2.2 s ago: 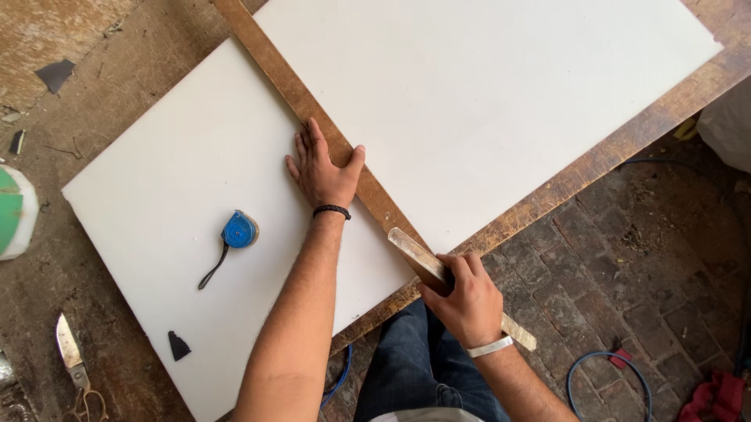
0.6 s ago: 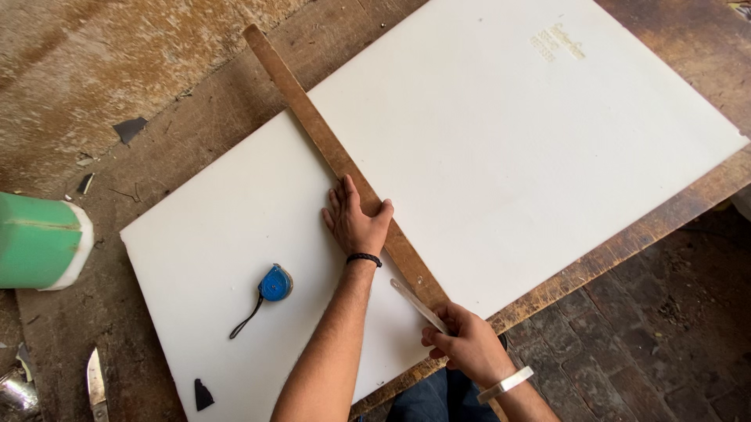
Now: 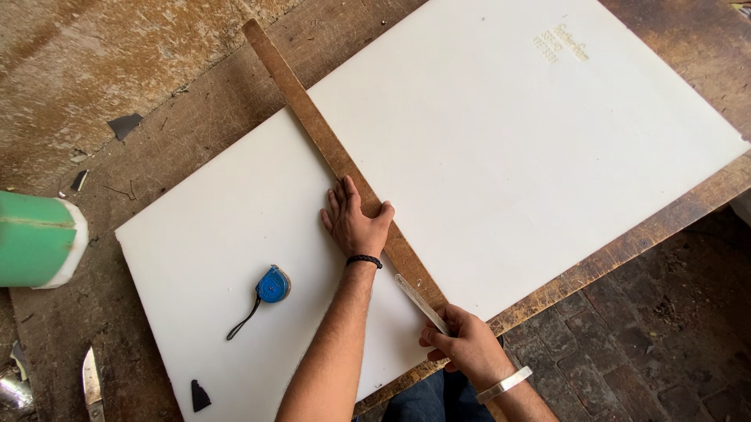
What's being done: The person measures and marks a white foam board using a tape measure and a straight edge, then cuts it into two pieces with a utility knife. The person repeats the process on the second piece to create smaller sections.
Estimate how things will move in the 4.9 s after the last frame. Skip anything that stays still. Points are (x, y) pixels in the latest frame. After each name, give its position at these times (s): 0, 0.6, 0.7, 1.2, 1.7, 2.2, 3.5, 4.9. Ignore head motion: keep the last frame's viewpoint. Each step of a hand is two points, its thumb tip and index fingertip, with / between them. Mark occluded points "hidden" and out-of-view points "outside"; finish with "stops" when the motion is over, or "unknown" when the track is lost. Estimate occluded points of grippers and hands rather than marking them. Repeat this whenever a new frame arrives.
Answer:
long wooden straight edge: (390, 237) (390, 237) (390, 236) (388, 238) (387, 236) (397, 257) (360, 207) (443, 325)
long flat metal blade: (444, 328) (445, 328) (445, 327) (444, 328) (440, 245) (455, 265) (328, 122) (460, 320)
left hand: (388, 204)/(344, 176) (388, 205)/(344, 176) (388, 205)/(344, 177) (388, 205)/(345, 176) (402, 221)/(348, 172) (399, 250)/(352, 178) (401, 258)/(362, 195) (440, 327)/(398, 252)
right hand: (431, 332)/(429, 330) (430, 331)/(429, 331) (430, 330)/(429, 331) (428, 332)/(430, 332) (451, 281)/(451, 259) (486, 316)/(485, 296) (337, 137)/(335, 119) (472, 347)/(463, 317)

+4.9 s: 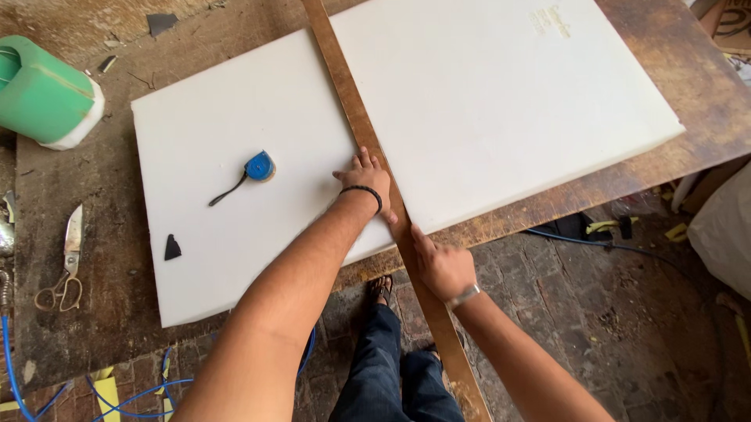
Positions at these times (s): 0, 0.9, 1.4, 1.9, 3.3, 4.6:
long wooden straight edge: (393, 209) (397, 202) (383, 181) (448, 134) (659, 53) (659, 53)
long flat metal blade: (411, 223) (441, 272) (401, 183) (493, 168) (539, 132) (359, 48)
blue tape measure: (259, 166) (259, 166) (199, 196) (145, 224) hidden hidden
left hand: (393, 224)/(372, 158) (400, 222)/(376, 150) (285, 173)/(268, 145) (166, 219)/(138, 212) (397, 264)/(359, 221) (357, 157)/(335, 137)
right hand: (416, 247)/(414, 222) (466, 333)/(473, 303) (424, 250)/(420, 245) (511, 217)/(500, 220) (543, 208)/(539, 208) (377, 86)/(374, 64)

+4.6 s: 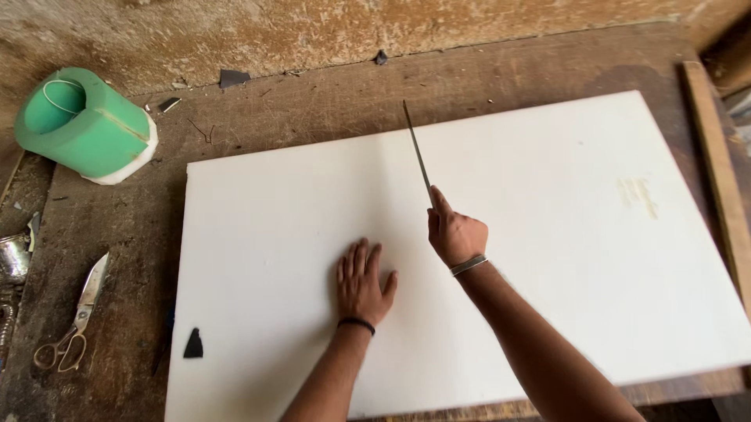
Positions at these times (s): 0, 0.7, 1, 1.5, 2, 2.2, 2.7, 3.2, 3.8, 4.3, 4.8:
long flat metal blade: (422, 170) (412, 144) (409, 140) (428, 231) (444, 296) (455, 347) outside (470, 397) (427, 191) (417, 167) (427, 201)
left hand: (394, 272)/(375, 244) (388, 276)/(375, 250) (388, 274)/(374, 249) (391, 274)/(378, 248) (439, 369)/(414, 318) (438, 367)/(415, 321) (433, 356)/(411, 312) (413, 339)/(408, 323) (396, 209)/(392, 186) (405, 197)/(387, 169) (407, 196)/(392, 166)
right hand: (433, 211)/(435, 188) (420, 186)/(421, 164) (413, 172)/(413, 155) (437, 264)/(434, 240) (446, 324)/(448, 299) (453, 370)/(455, 345) outside outside (435, 237)/(437, 212) (423, 207)/(426, 183) (433, 229)/(430, 203)

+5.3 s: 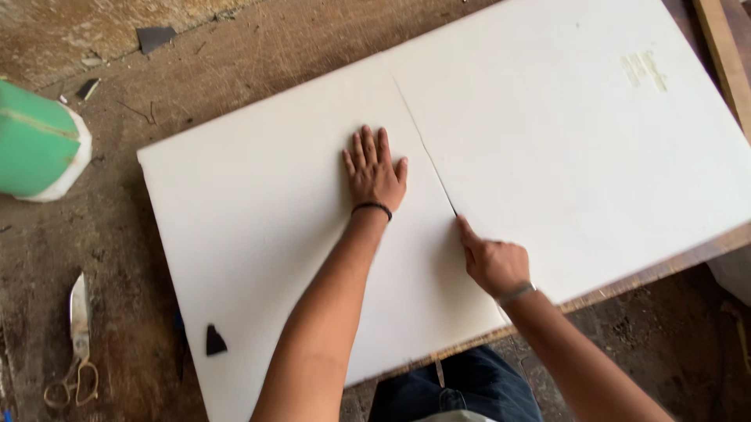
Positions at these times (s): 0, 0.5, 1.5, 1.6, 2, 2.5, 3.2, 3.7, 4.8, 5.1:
long flat metal blade: (453, 209) (505, 332) (399, 175) (419, 130) (395, 104) (397, 163) (371, 204) (371, 204) hidden hidden
white foam piece with gold stamp: (581, 135) (581, 135) (581, 135) (581, 135) (581, 135) (581, 135) (581, 135) (573, 140) outside outside
plain white foam piece: (299, 240) (299, 240) (282, 228) (279, 219) (273, 211) (278, 213) (291, 214) stops
left hand: (404, 159)/(379, 127) (448, 287)/(407, 234) (391, 335)/(377, 283) (394, 328)/(369, 282) (367, 328)/(366, 290) (385, 318)/(378, 283) (442, 277)/(427, 267) (483, 246)/(436, 255) (741, 349)/(714, 337) outside
right hand: (467, 237)/(459, 216) (516, 370)/(512, 337) (420, 229)/(427, 199) (424, 184)/(428, 157) (409, 136)/(405, 115) (397, 219)/(407, 187) (536, 186)/(536, 170) (666, 148)/(695, 157) outside outside

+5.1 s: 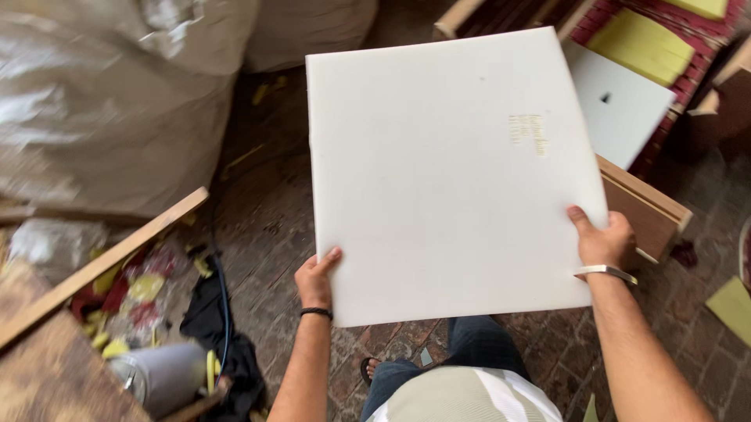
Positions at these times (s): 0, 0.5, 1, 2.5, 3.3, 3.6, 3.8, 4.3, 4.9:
white foam piece with gold stamp: (452, 176) (642, 148) (652, 86) hidden hidden hidden hidden hidden hidden
left hand: (337, 249)/(337, 251) (496, 133)/(483, 135) (436, 277)/(429, 270) outside outside outside outside outside outside
right hand: (571, 207)/(588, 218) (733, 224)/outside (521, 195)/(523, 176) outside outside outside outside outside outside

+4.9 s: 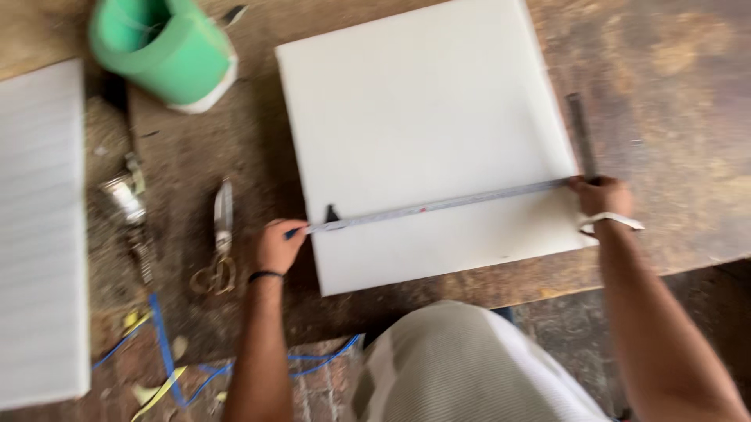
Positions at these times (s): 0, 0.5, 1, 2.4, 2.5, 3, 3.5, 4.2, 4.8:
long flat metal blade: (586, 158) (575, 150) (463, 171) (430, 151) stops
blue tape measure: (289, 234) (295, 226) (297, 163) (294, 71) (293, 73) (301, 118) (301, 207) (305, 234) (309, 256)
left hand: (305, 227)/(305, 221) (311, 225)/(311, 223) (312, 168)/(312, 166) (306, 80)/(308, 81) (306, 80)/(307, 81) (316, 116)/(317, 115) (310, 199)/(310, 200) (315, 256)/(301, 245) (352, 320)/(352, 315)
right hand: (570, 180)/(581, 189) (555, 177)/(573, 168) (461, 195)/(456, 194) (426, 165)/(426, 173) (425, 165)/(425, 173) (441, 196)/(451, 171) (517, 344)/(515, 333) (515, 347)/(507, 314) (543, 254)/(520, 219)

